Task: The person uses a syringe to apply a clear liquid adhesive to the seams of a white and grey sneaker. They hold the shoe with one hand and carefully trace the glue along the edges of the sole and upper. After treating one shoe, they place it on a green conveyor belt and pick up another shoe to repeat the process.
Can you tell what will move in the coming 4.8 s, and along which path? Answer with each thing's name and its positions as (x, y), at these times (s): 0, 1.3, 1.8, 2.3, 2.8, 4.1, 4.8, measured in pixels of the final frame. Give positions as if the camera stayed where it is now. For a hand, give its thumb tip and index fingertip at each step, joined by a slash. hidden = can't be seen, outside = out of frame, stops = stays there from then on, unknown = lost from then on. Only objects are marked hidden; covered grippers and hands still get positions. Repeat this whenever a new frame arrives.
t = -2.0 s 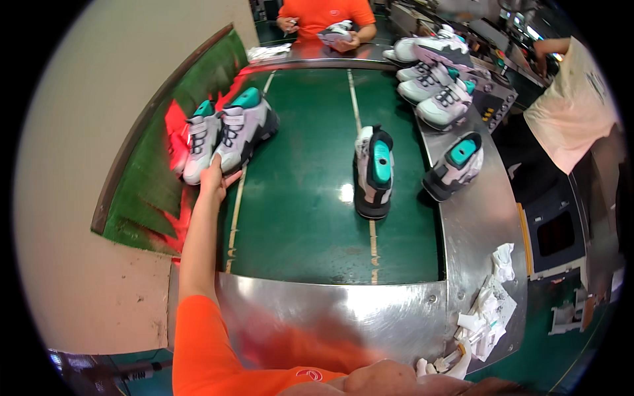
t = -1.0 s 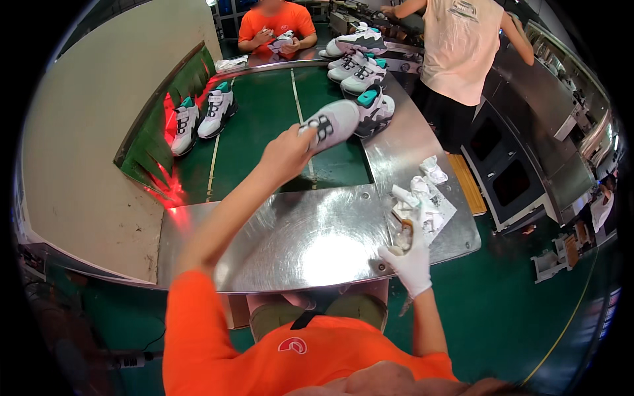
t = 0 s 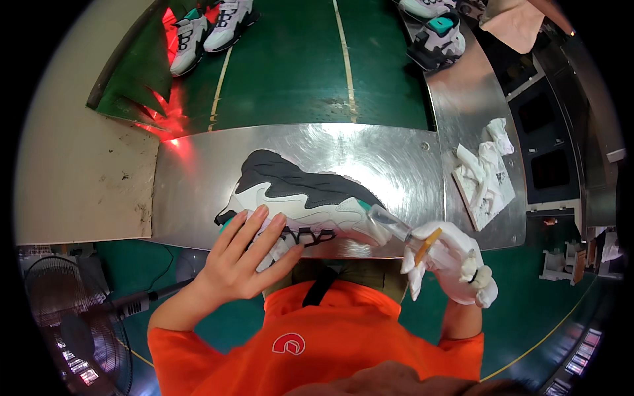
white and grey sneaker: (300, 203) (291, 217) (295, 216) (303, 212) (324, 185) (313, 175) (269, 160)
glue syringe with green tip: (394, 225) (415, 232) (421, 233) (422, 237) (404, 212) (405, 157) (283, 110)
left hand: (278, 249)/(292, 245) (295, 267)/(286, 248) (297, 271)/(290, 246) (297, 275)/(293, 242) (295, 220)/(302, 169) (324, 122)/(337, 88) (210, 105)/(229, 93)
right hand: (480, 306)/(408, 230) (480, 291)/(420, 242) (484, 298)/(428, 242) (463, 326)/(429, 247) (402, 320)/(406, 231) (475, 325)/(426, 181) (363, 166)/(314, 115)

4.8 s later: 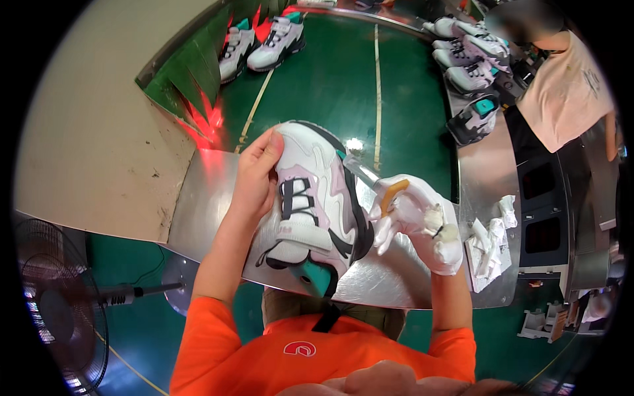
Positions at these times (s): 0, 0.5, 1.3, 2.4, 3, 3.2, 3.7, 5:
white and grey sneaker: (314, 203) (309, 204) (316, 197) (295, 45) stops
white and grey sneaker: hidden hidden hidden (425, 100) (430, 89) (442, 105) (338, 253) (348, 245)
glue syringe with green tip: (367, 175) (369, 199) (420, 205) (452, 289) (457, 272) (462, 271) (478, 275) (487, 257)
left hand: (276, 135)/(293, 128) (268, 132)/(289, 135) (273, 134)/(292, 135) (275, 56)/(269, 69) (436, 87)/(421, 68) (423, 124)/(426, 98) (309, 285)/(316, 293) (330, 277)/(340, 281)
right hand: (436, 247)/(381, 181) (432, 249)/(383, 210) (491, 287)/(436, 213) (423, 295)/(454, 275) (429, 276)/(467, 262) (436, 274)/(471, 255) (451, 293)/(478, 266) (460, 286)/(488, 248)

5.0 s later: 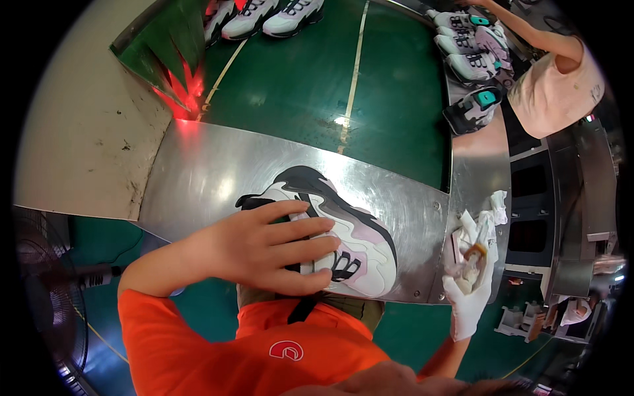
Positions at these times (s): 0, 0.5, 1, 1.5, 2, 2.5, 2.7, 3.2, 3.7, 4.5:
glue syringe with green tip: (475, 252) (405, 128) (477, 261) (418, 240) (381, 228) (382, 230) (382, 229) (384, 231) (387, 231) (408, 252)
left hand: (306, 264)/(316, 271) (301, 264)/(316, 269) (300, 267)/(312, 276) (301, 266)/(313, 276) (305, 269)/(319, 277) (308, 270)/(315, 277) (309, 267)/(316, 277) (308, 270)/(317, 276) (304, 266)/(314, 275) (300, 260)/(319, 246)
right hand: (446, 280)/(477, 243) (375, 196)/(392, 144) (440, 288)/(473, 248) (475, 296)/(436, 248) (478, 292)/(422, 234) (492, 286)/(409, 228) (496, 286)/(412, 226) (490, 275)/(424, 238) (487, 283)/(413, 231) (480, 305)/(427, 253)

